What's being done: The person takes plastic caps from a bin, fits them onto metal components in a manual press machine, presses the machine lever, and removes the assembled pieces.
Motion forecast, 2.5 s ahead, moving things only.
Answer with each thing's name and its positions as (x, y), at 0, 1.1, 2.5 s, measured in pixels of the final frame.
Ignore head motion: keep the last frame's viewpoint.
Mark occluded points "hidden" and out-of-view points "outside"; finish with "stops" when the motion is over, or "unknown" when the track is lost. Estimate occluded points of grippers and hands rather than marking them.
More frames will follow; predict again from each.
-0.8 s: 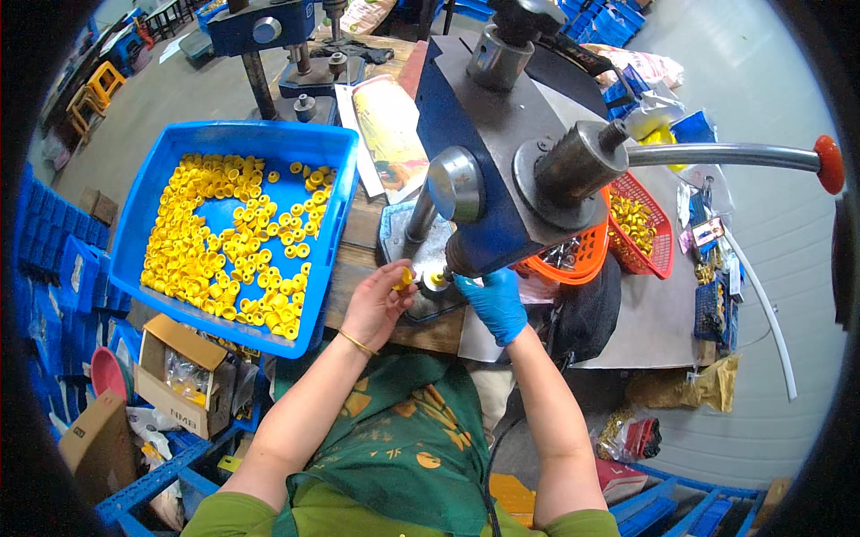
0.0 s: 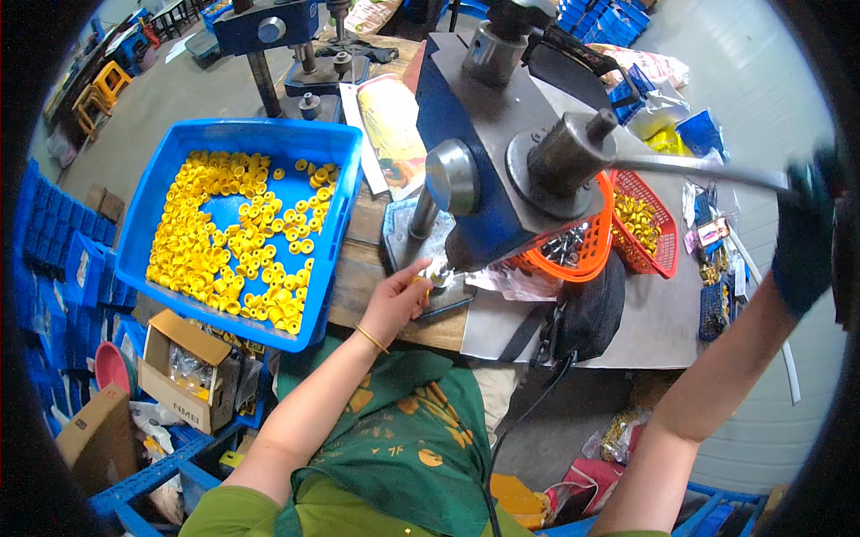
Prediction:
metal press lever with red knob: (719, 170) (681, 258) (736, 160)

